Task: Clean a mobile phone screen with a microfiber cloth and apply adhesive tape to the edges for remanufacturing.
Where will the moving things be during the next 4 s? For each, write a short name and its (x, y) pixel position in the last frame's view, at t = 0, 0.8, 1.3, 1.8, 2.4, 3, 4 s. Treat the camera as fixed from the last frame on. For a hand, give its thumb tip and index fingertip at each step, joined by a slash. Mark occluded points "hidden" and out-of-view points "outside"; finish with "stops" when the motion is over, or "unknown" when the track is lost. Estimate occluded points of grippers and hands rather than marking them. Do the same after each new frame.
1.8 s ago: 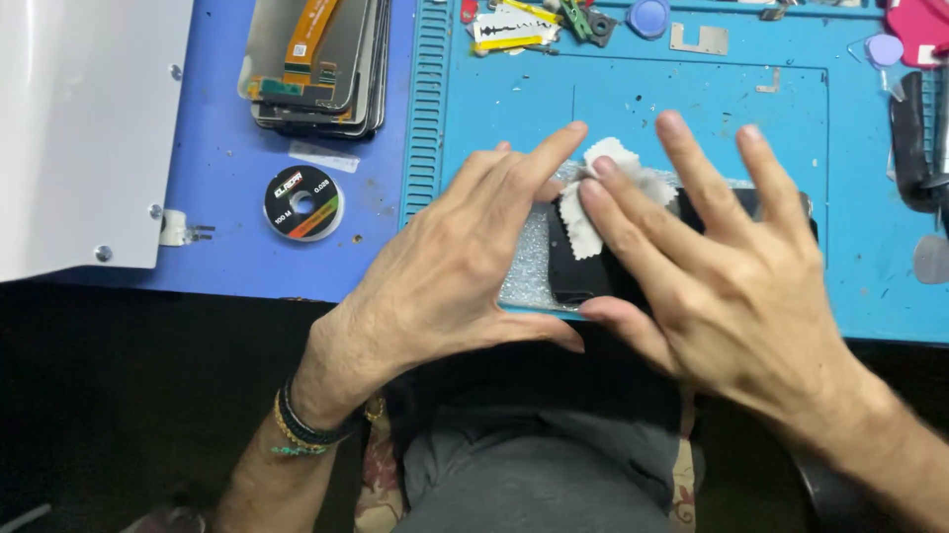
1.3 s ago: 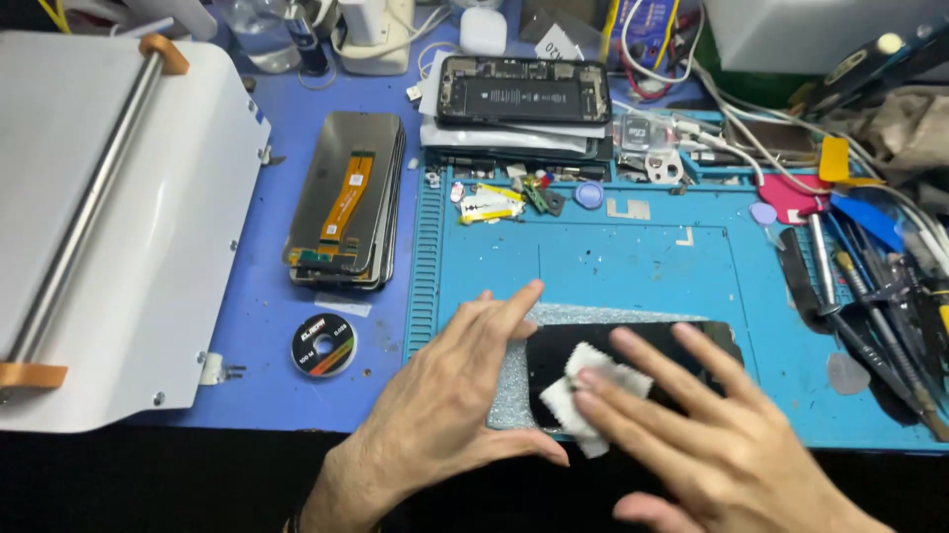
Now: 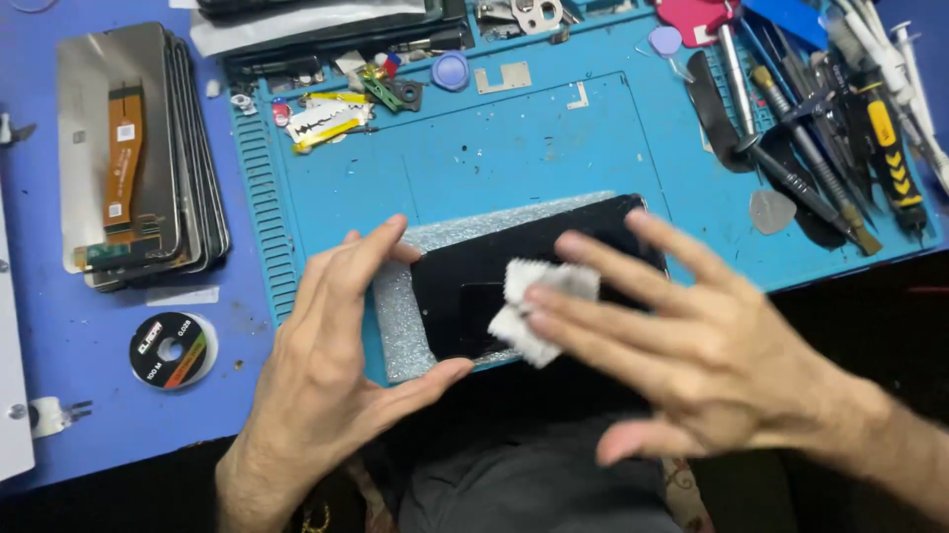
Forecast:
white microfiber cloth: (540, 306) (495, 288) (459, 280) (648, 278) (591, 235) (492, 329) (666, 305)
cracked black phone screen: (531, 275) (542, 285) (551, 286) (542, 286) (540, 293) (553, 286) (552, 292)
left hand: (461, 366)/(392, 218) (468, 370)/(382, 222) (475, 379)/(391, 224) (472, 384)/(370, 223) (468, 386)/(367, 226) (472, 390)/(380, 224) (480, 442)/(382, 240)
right hand: (599, 465)/(536, 306) (526, 402)/(508, 253) (461, 422)/(449, 283) (650, 394)/(645, 280) (576, 351)/(584, 230) (498, 493)/(487, 332) (659, 407)/(657, 308)

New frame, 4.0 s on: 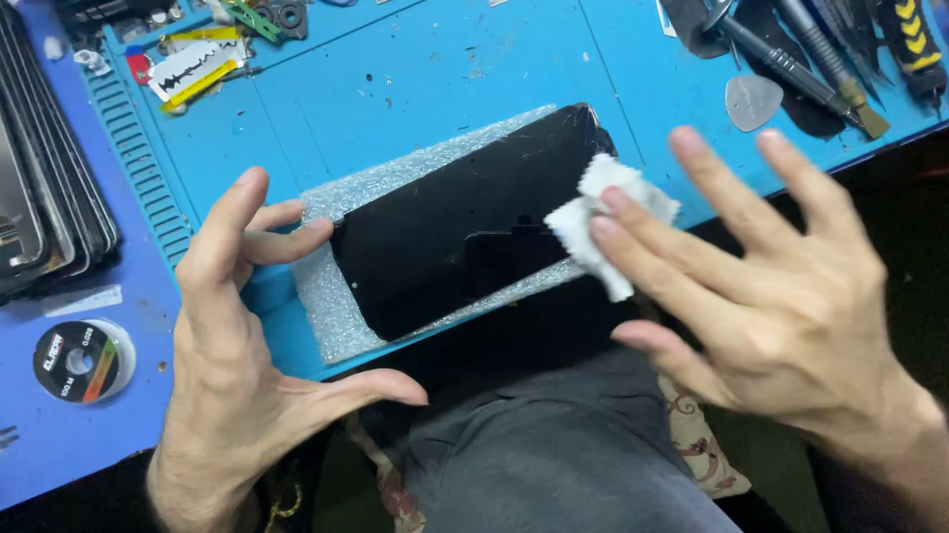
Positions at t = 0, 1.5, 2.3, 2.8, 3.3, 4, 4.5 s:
white microfiber cloth: (609, 222) (581, 181) (589, 190) (579, 185) (710, 191) (632, 193) (590, 199)
cracked black phone screen: (477, 222) (500, 204) (496, 208) (494, 207) (498, 210) (490, 209) (486, 207)
left hand: (420, 394)/(249, 180) (536, 273)/(493, 125) (538, 273)/(491, 126) (536, 275)/(493, 129) (530, 280)/(486, 132) (439, 324)/(374, 150) (428, 334)/(369, 158)
right hand: (608, 338)/(599, 227) (623, 244)/(559, 194) (659, 254)/(585, 218) (640, 244)/(577, 212) (758, 240)/(718, 218) (628, 255)/(578, 227) (669, 246)/(602, 217)

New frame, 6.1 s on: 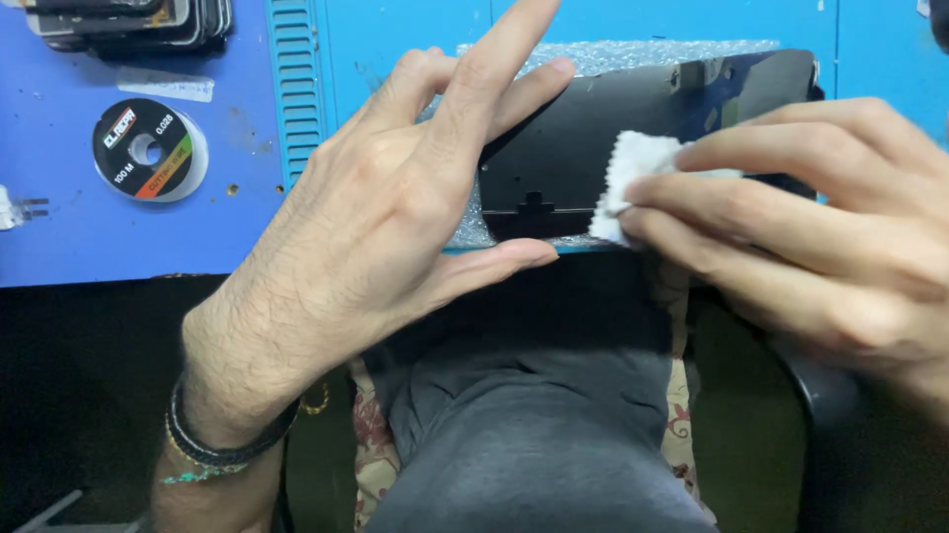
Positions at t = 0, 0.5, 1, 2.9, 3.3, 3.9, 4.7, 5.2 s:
white microfiber cloth: (641, 181) (803, 209) (893, 225) (809, 259) (729, 193) (743, 171) (740, 153) (807, 221)
cracked black phone screen: (647, 141) (633, 138) (576, 169) (580, 198) (580, 198) (611, 206) (618, 198) (613, 193)
left hand: (539, 265)/(544, 4) (546, 256)/outside (517, 267)/(574, 43) unknown

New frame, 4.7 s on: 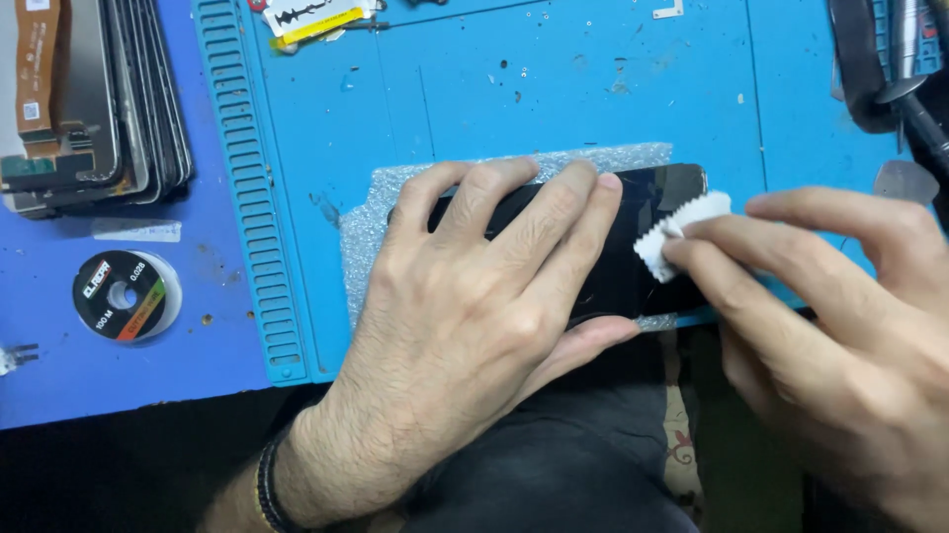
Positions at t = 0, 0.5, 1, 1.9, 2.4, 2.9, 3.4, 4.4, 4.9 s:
white microfiber cloth: (679, 234) (758, 292) (679, 281) (690, 174) (687, 262) (675, 216) (627, 217) (619, 198) (613, 224)
cracked black phone screen: (584, 255) (579, 249) (549, 275) (554, 285) (558, 300) (565, 296) (565, 290) (569, 287) (566, 277)
left hand: (624, 341)/(597, 186) (628, 338)/(605, 183) (527, 355)/(488, 205) (518, 355)/(453, 194) (516, 349)/(452, 200) (514, 361)/(449, 209) (509, 362)/(444, 209) (501, 361)/(428, 210) (492, 360)/(388, 191)
right hand: (738, 293)/(679, 237) (786, 352)/(757, 306) (718, 370)/(669, 282) (771, 246)/(699, 186) (752, 344)/(683, 273) (703, 281)/(618, 228) (707, 268)/(618, 225) (661, 256)/(584, 205) (654, 309)/(586, 246)

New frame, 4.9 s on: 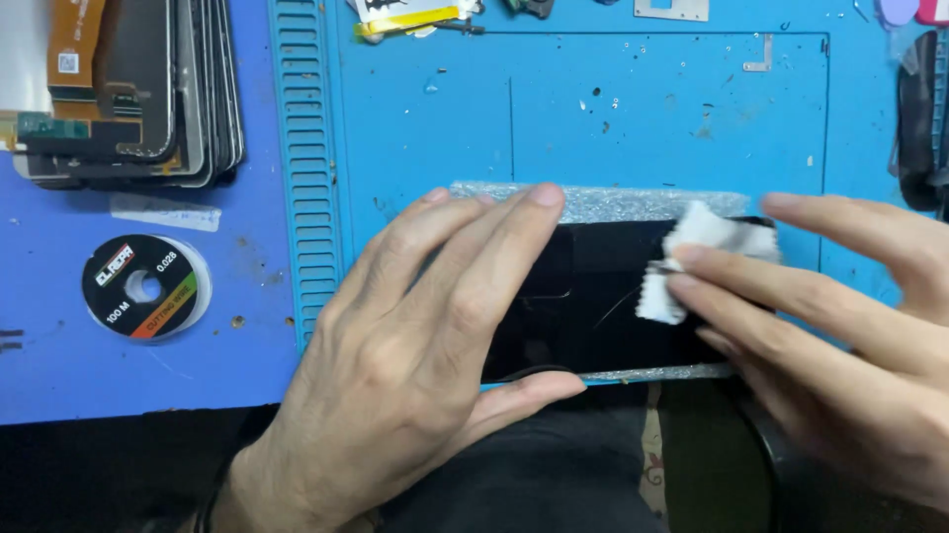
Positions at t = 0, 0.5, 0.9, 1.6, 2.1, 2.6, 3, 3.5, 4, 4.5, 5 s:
white microfiber cloth: (697, 258) (596, 245) (645, 255) (655, 250) (670, 246) (662, 250) (636, 239) (613, 250) (629, 251) (645, 253) (642, 260)
cracked black phone screen: (617, 302) (623, 316) (613, 310) (602, 311) (610, 311) (613, 310) (615, 312) (611, 320) (607, 327) (597, 332) (595, 334)
left hand: (579, 398)/(539, 205) (562, 412)/(504, 202) (561, 414)/(498, 201) (557, 417)/(497, 202) (560, 411)/(503, 205) (565, 411)/(502, 213) (564, 414)/(505, 216) (561, 421)/(505, 210) (554, 427)/(501, 206) (555, 430)/(499, 209) (562, 434)/(483, 201)
right hand: (726, 348)/(672, 279) (614, 411)/(588, 282) (673, 387)/(636, 280) (687, 314)/(635, 257) (716, 310)/(645, 259) (705, 319)/(639, 255) (698, 329)/(631, 255) (666, 323)/(607, 259) (686, 324)/(607, 259) (697, 323)/(621, 258) (693, 340)/(612, 277)

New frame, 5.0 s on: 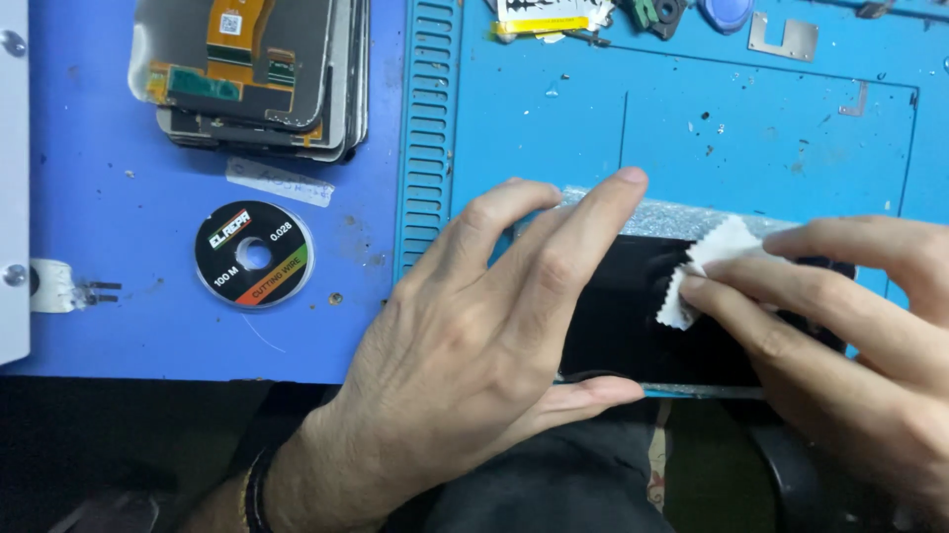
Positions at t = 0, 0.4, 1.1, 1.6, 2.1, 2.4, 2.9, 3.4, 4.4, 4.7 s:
white microfiber cloth: (712, 264) (667, 246) (654, 211) (659, 212) (690, 291) (691, 285) (783, 317) (647, 337) (648, 315) (659, 325)
cracked black phone screen: (700, 317) (684, 325) (637, 325) (626, 329) (665, 359) (664, 376) (683, 358) (724, 388) (693, 372) (686, 372)
left hand: (635, 417)/(626, 185) (633, 416)/(615, 175) (627, 415)/(599, 169) (626, 412)/(593, 164) (631, 419)/(583, 177) (627, 421)/(590, 190) (620, 420)/(616, 221) (615, 427)/(626, 234) (599, 447)/(643, 245) (611, 441)/(642, 233)
right hand: (750, 341)/(688, 276) (715, 324)/(650, 252) (700, 302)/(638, 233) (683, 310)/(619, 244) (724, 347)/(663, 293) (723, 317)/(678, 280) (774, 456)/(761, 353) (672, 487)/(630, 364) (679, 372)/(638, 340) (682, 372)/(643, 341)

